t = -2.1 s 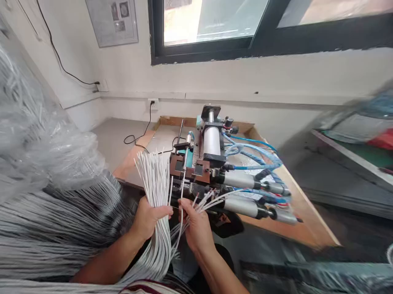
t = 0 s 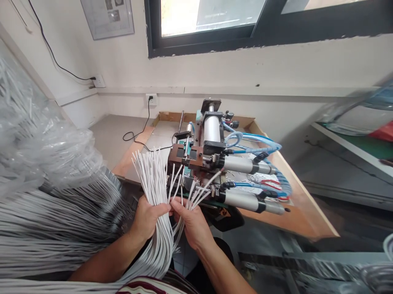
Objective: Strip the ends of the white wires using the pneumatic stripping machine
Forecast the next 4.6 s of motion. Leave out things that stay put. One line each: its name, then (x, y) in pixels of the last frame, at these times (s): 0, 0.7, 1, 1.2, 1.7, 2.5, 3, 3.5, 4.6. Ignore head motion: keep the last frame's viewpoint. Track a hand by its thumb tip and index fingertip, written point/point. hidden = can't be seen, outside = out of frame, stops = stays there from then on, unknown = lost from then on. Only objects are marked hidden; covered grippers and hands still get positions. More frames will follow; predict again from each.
large bundle of white wires: (157, 198) (156, 190) (156, 190) (159, 195) (156, 197) (157, 196) (160, 197) (156, 194) (158, 201)
small bunch of stripped white wires: (192, 203) (197, 198) (195, 197) (191, 197) (197, 199) (199, 202) (195, 205) (195, 200) (197, 210)
left hand: (171, 206)/(170, 199) (169, 194)/(166, 190) (171, 195)/(167, 191) (173, 202)/(173, 198) (172, 202)/(169, 199) (171, 201)/(168, 197) (175, 206)/(173, 200) (171, 202)/(167, 196) (173, 211)/(170, 206)
right hand: (173, 200)/(170, 202) (182, 186)/(183, 191) (179, 186)/(180, 190) (177, 190)/(176, 194) (183, 191)/(181, 195) (184, 195)/(180, 197) (178, 200)/(178, 202) (181, 191)/(180, 195) (179, 202)/(177, 203)

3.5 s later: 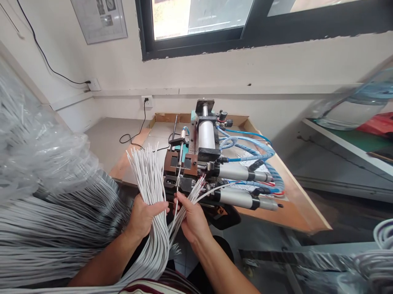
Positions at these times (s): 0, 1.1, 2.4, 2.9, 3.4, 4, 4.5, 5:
small bunch of stripped white wires: (192, 200) (193, 210) (196, 200) (187, 199) (192, 201) (193, 208) (187, 201) (196, 200)
left hand: (167, 203)/(164, 197) (170, 212)/(168, 207) (168, 203)/(166, 198) (171, 209)/(171, 205) (169, 209)/(167, 201) (172, 211)/(169, 205) (171, 209)/(169, 204) (167, 202)/(164, 198)
right hand: (178, 192)/(177, 196) (175, 203)/(174, 203) (181, 193)/(180, 197) (172, 197)/(172, 202) (178, 195)/(177, 199) (178, 203)/(178, 204) (171, 202)/(169, 206) (179, 194)/(178, 197)

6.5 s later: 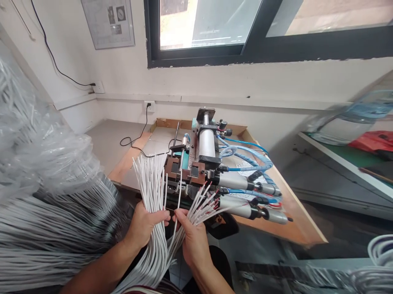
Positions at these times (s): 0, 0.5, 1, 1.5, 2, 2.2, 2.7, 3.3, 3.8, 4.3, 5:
large bundle of white wires: (154, 204) (153, 204) (144, 218) (143, 221) (158, 217) (157, 215) (151, 214) (136, 189) (146, 194) (142, 207) (151, 220)
small bunch of stripped white wires: (196, 213) (195, 212) (188, 267) (190, 274) (190, 256) (190, 255) (190, 261) (201, 223) (198, 215) hidden hidden
left hand: (169, 212)/(166, 206) (167, 211)/(163, 208) (161, 227)/(158, 219) (158, 228)/(155, 224) (175, 226)/(170, 219) (173, 223)/(168, 216) (166, 222)/(163, 214) (150, 187)/(145, 186) (159, 193)/(156, 191) (152, 202)/(149, 197) (166, 224)/(161, 218)
right hand: (178, 209)/(178, 211) (177, 210)/(176, 210) (167, 266)/(166, 264) (170, 274)/(166, 274) (174, 258)/(169, 262) (174, 256)/(170, 259) (170, 263)/(167, 268) (183, 218)/(180, 220) (180, 210)/(178, 214) (196, 261)/(188, 267) (170, 227)/(163, 224)

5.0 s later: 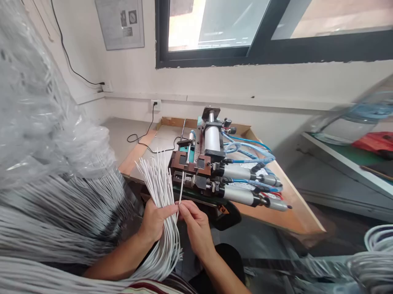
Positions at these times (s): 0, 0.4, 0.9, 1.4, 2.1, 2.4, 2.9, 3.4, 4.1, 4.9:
large bundle of white wires: (164, 203) (163, 188) (163, 186) (164, 186) (166, 185) (164, 183) (164, 181) (163, 177) (160, 182) (162, 181)
small bunch of stripped white wires: (181, 198) (188, 189) (186, 185) (201, 190) (201, 197) (205, 196) (197, 194) (204, 192) stops
left hand: (178, 206)/(173, 201) (175, 190)/(171, 187) (176, 189)/(172, 184) (177, 189)/(173, 186) (178, 187)/(175, 184) (176, 185)/(173, 182) (178, 185)/(175, 181) (176, 180)/(174, 178) (175, 183)/(172, 179) (176, 181)/(171, 176)
right hand: (181, 208)/(174, 206) (188, 190)/(185, 193) (187, 185)/(182, 187) (188, 186)/(186, 192) (184, 193)/(180, 197) (188, 191)/(186, 194) (180, 194)/(176, 193) (187, 185)/(184, 187) (184, 184)/(180, 186) (188, 185)/(187, 190)

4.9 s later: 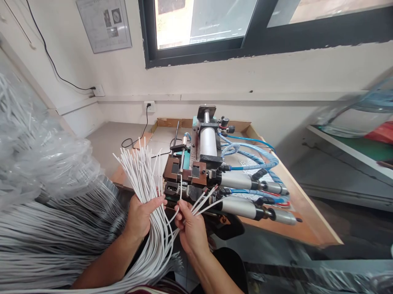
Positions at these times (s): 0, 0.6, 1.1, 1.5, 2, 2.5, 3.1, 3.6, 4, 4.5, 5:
large bundle of white wires: (149, 198) (151, 196) (155, 205) (152, 204) (158, 211) (150, 212) (152, 215) (153, 225) (145, 227) (139, 222) (145, 217)
small bunch of stripped white wires: (198, 207) (194, 203) (193, 208) (197, 206) (187, 211) (196, 224) (196, 220) (187, 210) (192, 220) (194, 221) hidden
left hand: (164, 198)/(159, 190) (166, 197)/(162, 190) (171, 210)/(170, 208) (168, 209)/(167, 206) (173, 225)/(170, 217) (166, 223)/(163, 217) (168, 225)/(165, 219) (168, 241)/(165, 234) (156, 233)/(157, 224) (148, 222)/(148, 215) (158, 217)/(155, 213)
right hand: (180, 200)/(179, 205) (178, 196)/(179, 201) (177, 203)/(174, 207) (180, 198)/(179, 203) (172, 205)/(169, 206) (178, 214)/(176, 219) (177, 211)/(174, 214) (175, 202)/(173, 207) (176, 216)/(173, 220) (179, 214)/(176, 218) unknown

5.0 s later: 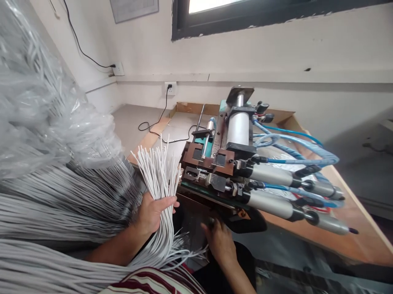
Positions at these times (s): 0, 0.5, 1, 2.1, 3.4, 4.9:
large bundle of white wires: (163, 195) (174, 188) (169, 182) (170, 184) (170, 180) (170, 180)
small bunch of stripped white wires: hidden (197, 188) (202, 178) (222, 191) (221, 191) (218, 201)
left hand: (176, 197)/(173, 193) (185, 191)/(184, 188) (184, 184)/(181, 184) (182, 186)/(179, 182) (186, 182)/(182, 179) (185, 183)/(182, 180)

